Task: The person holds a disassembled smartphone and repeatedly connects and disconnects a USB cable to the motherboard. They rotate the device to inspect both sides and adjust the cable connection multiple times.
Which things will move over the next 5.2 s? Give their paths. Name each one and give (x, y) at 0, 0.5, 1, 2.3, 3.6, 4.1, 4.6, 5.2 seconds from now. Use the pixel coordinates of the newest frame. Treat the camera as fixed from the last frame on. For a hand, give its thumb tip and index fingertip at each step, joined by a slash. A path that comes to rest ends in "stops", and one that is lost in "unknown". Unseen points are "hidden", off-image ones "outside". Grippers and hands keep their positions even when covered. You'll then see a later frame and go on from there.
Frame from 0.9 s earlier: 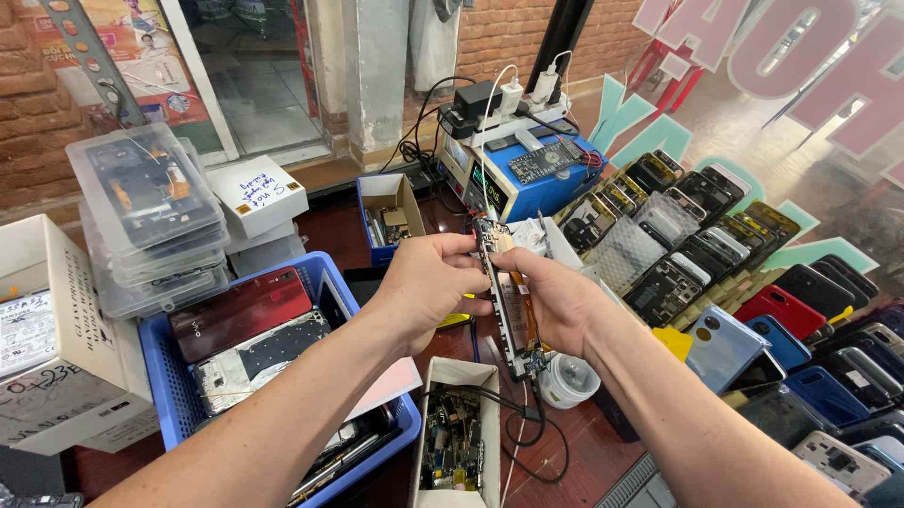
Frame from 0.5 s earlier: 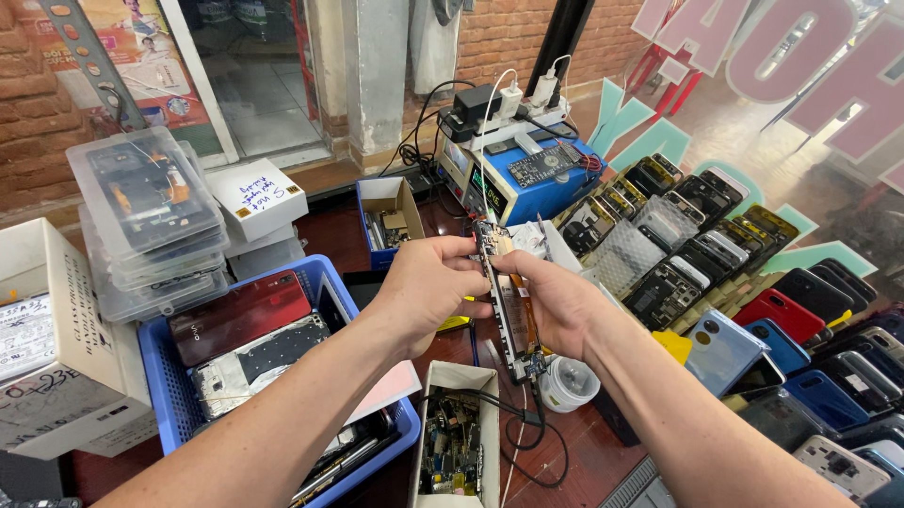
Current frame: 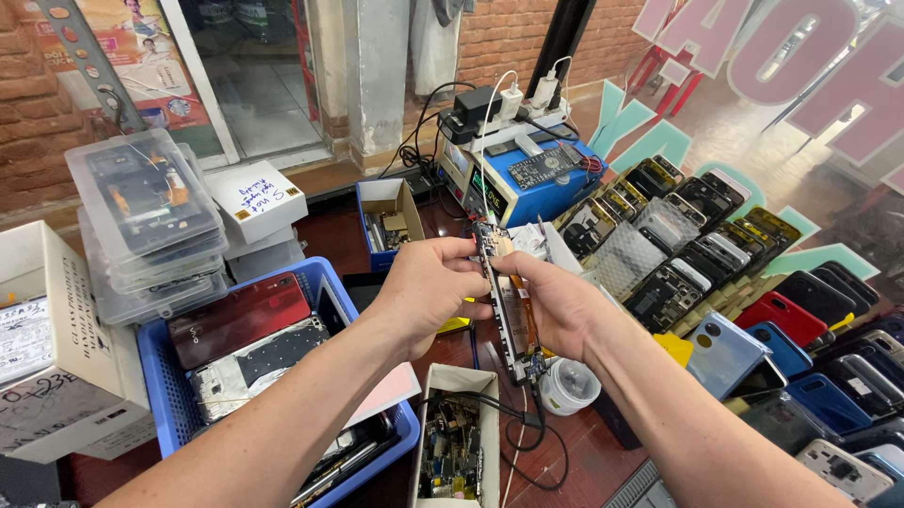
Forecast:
disassembled smartphone: (508, 302) (508, 303) (508, 305) (510, 305) (482, 264) (417, 251) (422, 247) (426, 253)
left hand: (489, 285)/(500, 256) (491, 285)/(497, 257) (493, 286)/(499, 262) (490, 288)/(494, 257) (504, 268)/(480, 237) (401, 215)/(452, 226) (408, 212)/(466, 230) (405, 214)/(457, 222)
right hand: (500, 260)/(481, 269) (498, 261)/(476, 270) (498, 263)/(477, 273) (499, 262)/(477, 273) (518, 223)/(487, 247) (522, 212)/(483, 239) (504, 219)/(469, 241) (421, 287)/(432, 232)

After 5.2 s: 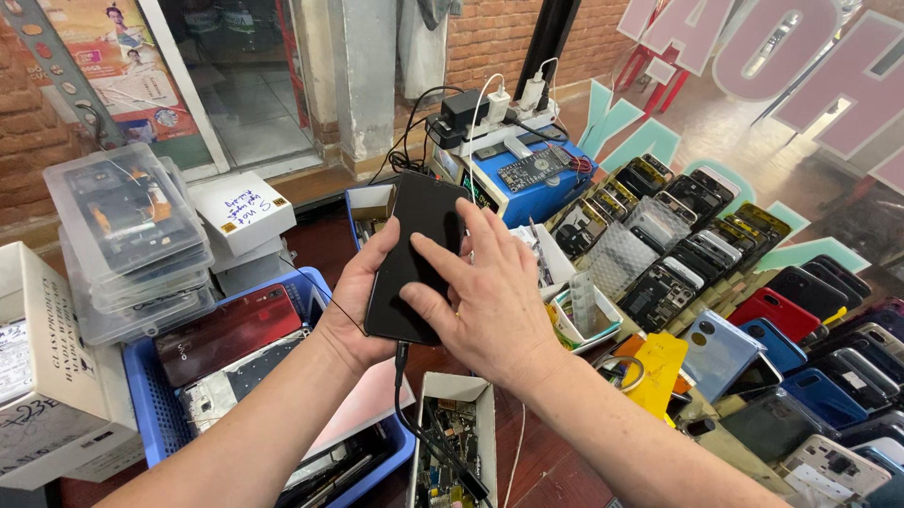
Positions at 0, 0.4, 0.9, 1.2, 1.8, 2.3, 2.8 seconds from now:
disassembled smartphone: (415, 260) (416, 259) (416, 253) (446, 268) (458, 262) (462, 269) (458, 275)
left hand: (392, 221)/(446, 227) (391, 221)/(444, 228) (393, 215)/(442, 225) (443, 225)/(460, 228) (452, 261)/(465, 249) (475, 277)/(474, 262) (471, 263)/(471, 262)
right hand: (411, 295)/(420, 239) (419, 298)/(426, 244) (433, 301)/(426, 276) (461, 258)/(438, 274) (480, 273)/(468, 269) (498, 247)/(502, 206) (485, 253)/(487, 207)

